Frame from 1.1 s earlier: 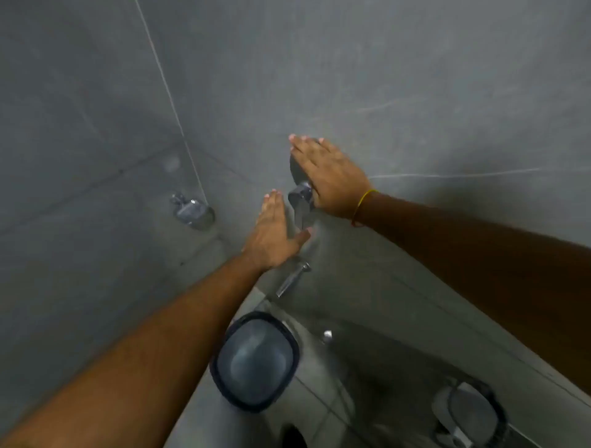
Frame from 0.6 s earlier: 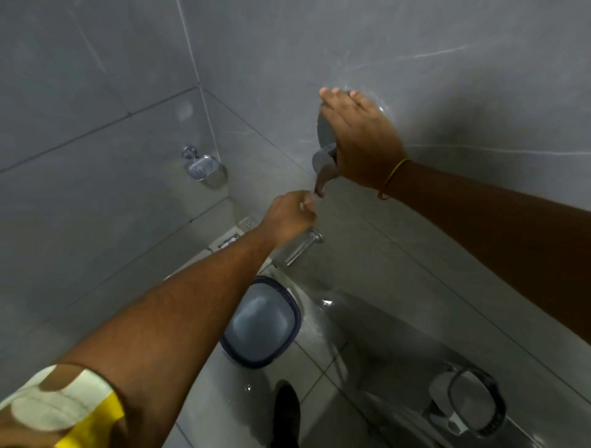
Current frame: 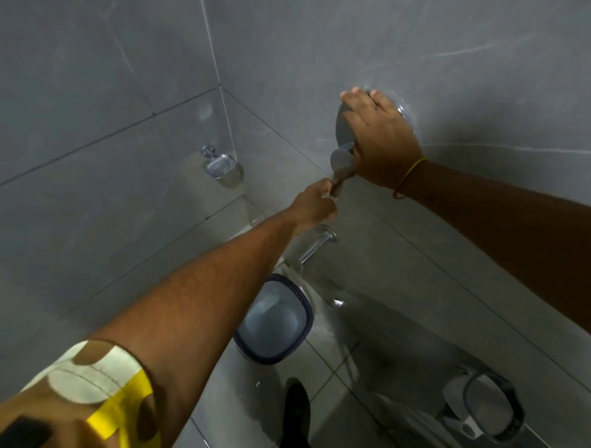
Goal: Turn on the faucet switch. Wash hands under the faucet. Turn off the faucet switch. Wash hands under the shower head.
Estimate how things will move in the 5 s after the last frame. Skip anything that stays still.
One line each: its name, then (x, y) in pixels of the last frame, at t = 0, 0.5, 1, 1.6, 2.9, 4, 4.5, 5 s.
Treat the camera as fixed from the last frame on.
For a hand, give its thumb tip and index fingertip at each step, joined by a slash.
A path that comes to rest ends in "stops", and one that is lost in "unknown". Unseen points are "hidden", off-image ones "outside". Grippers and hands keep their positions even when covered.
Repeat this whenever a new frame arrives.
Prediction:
chrome faucet lever handle: (341, 169) (341, 168) (357, 167) (357, 167) (357, 167) (357, 167) (357, 167) hidden
left hand: (330, 215)/(334, 202) (324, 210)/(327, 177) (335, 193)/(314, 145) (344, 185)/(316, 141) (334, 187)/(309, 143) unknown
right hand: (354, 142)/(352, 111) (346, 147)/(353, 114) (348, 145)/(357, 113) (371, 125)/(375, 129) (354, 136)/(360, 113) unknown

